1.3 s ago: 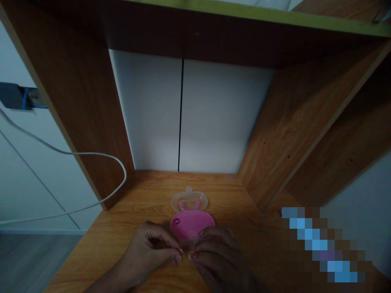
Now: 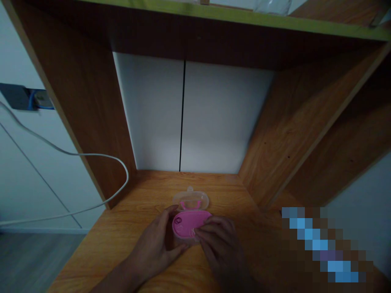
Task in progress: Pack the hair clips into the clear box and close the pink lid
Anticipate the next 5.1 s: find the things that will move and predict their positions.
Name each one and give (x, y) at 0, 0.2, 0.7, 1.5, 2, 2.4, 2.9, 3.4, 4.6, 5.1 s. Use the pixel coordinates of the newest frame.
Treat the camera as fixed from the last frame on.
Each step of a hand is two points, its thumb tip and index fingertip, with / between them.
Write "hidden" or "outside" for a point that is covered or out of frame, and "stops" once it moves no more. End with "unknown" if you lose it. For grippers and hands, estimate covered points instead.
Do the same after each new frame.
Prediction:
pink oval tray lid: (191, 224) (194, 228) (195, 229) (198, 230) (196, 231) (196, 231) (198, 229) (195, 227) (193, 223) (192, 224)
left hand: (184, 243)/(180, 209) (187, 250)/(186, 214) (191, 251)/(190, 218) (187, 251)/(187, 216) (189, 252)/(188, 218) (189, 251)/(188, 218) (184, 248)/(184, 213) (183, 243)/(177, 208) (184, 239)/(186, 209) (183, 237)/(185, 209)
right hand: (201, 236)/(194, 234) (198, 238)/(193, 237) (193, 240)/(188, 241) (210, 235)/(202, 230) (200, 251)/(188, 234) (200, 252)/(189, 236) (218, 214)/(220, 200) (208, 231)/(220, 195) (196, 241)/(198, 220) (197, 241)/(197, 222)

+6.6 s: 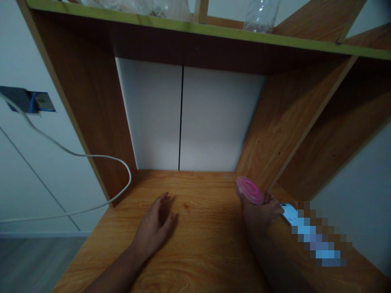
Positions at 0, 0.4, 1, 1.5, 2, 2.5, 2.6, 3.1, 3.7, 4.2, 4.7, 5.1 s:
clear plastic box with pink handle: (249, 192) (248, 194) (248, 194) (248, 194) (246, 190) (216, 192) (204, 201) (191, 223) (193, 225) (196, 227) stops
pink oval tray lid: (250, 191) (249, 192) (249, 192) (249, 192) (247, 188) (217, 190) (204, 198) (191, 223) (192, 225) (195, 229) stops
left hand: (173, 213)/(169, 195) (171, 216)/(165, 223) (166, 229)/(168, 238) (166, 229)/(167, 238) (165, 230)/(167, 239) (167, 226)/(167, 236) (172, 220)/(169, 226) (184, 241)/(185, 209) (185, 242)/(188, 214) unknown
right hand: (240, 190)/(268, 193) (220, 206)/(222, 206) (210, 233)/(216, 240) (237, 199)/(234, 209) (243, 193)/(247, 186) (227, 200)/(221, 189) (218, 209)/(208, 199) (196, 244)/(193, 219) (200, 236)/(194, 221) (196, 230)/(193, 228) (203, 231)/(197, 229) (208, 240)/(197, 226)

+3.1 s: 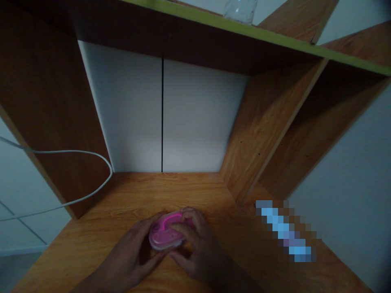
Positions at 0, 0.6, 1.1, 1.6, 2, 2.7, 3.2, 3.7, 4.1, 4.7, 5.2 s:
clear plastic box with pink handle: (167, 232) (169, 233) (172, 236) (172, 236) (172, 235) (174, 231) (171, 221) (171, 220) (172, 221) (174, 212) (169, 216)
pink oval tray lid: (167, 232) (170, 232) (172, 235) (173, 235) (172, 234) (174, 230) (170, 225) (170, 224) (173, 219) (153, 223) (122, 207)
right hand: (172, 255)/(170, 228) (177, 246)/(170, 229) (173, 238)/(170, 237) (180, 239)/(174, 238) (186, 249)/(173, 235) (195, 223)/(191, 208) (186, 231)/(185, 206) (185, 238)/(183, 209) (186, 233)/(187, 208) (179, 251)/(184, 211) (183, 234)/(182, 232)

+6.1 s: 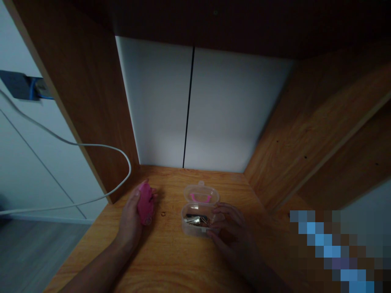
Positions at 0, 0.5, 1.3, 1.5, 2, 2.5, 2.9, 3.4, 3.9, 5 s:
clear plastic box with pink handle: (200, 212) (200, 211) (209, 204) (209, 204) (209, 205) (210, 205) (210, 206) (205, 210) (201, 213) (202, 231)
pink oval tray lid: (145, 203) (156, 196) (141, 194) (140, 196) (141, 199) stops
left hand: (141, 189)/(146, 182) (157, 196)/(159, 185) (143, 192)/(129, 185) (145, 195)/(133, 184) (189, 228)/(195, 203) (185, 223)/(187, 217) (163, 217)/(159, 221) unknown
right hand: (212, 230)/(211, 229) (213, 228)/(212, 225) (220, 221)/(220, 217) (221, 223)/(219, 218) (221, 226)/(218, 222) (222, 227)/(218, 222) (220, 223)/(218, 217) unknown

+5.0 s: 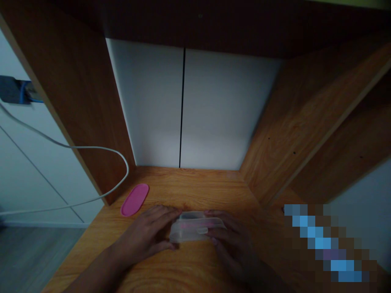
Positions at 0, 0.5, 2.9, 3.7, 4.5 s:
clear plastic box with pink handle: (197, 227) (196, 229) (193, 198) stops
black snap hair clips: hidden (192, 249) hidden (189, 248) (189, 241)
right hand: (216, 239)/(206, 234) (215, 243)/(207, 238) (207, 241)/(207, 241) (198, 250)/(195, 248) (200, 245)/(197, 239)

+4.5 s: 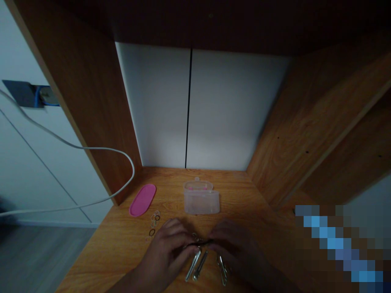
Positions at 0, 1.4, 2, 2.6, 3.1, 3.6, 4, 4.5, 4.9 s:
clear plastic box with pink handle: (201, 199) (201, 199) (201, 200) (198, 208) (194, 212) (199, 206) stops
black snap hair clips: (200, 243) (191, 218) (180, 207) (184, 211) (189, 218) (195, 213) stops
left hand: (197, 247)/(198, 252) (191, 229)/(193, 227) (183, 216)/(176, 217) (176, 217)/(175, 209) (179, 218)/(181, 213) (184, 223)/(190, 213) (183, 226)/(190, 211) (181, 227)/(186, 208) (196, 267)/(197, 262)
right hand: (211, 247)/(208, 241) (219, 233)/(214, 219) (217, 215)/(216, 192) (216, 229)/(211, 214) (215, 234)/(209, 222) (218, 225)/(214, 220) (217, 227)/(211, 216) (221, 239)/(220, 243) (212, 265)/(205, 260)

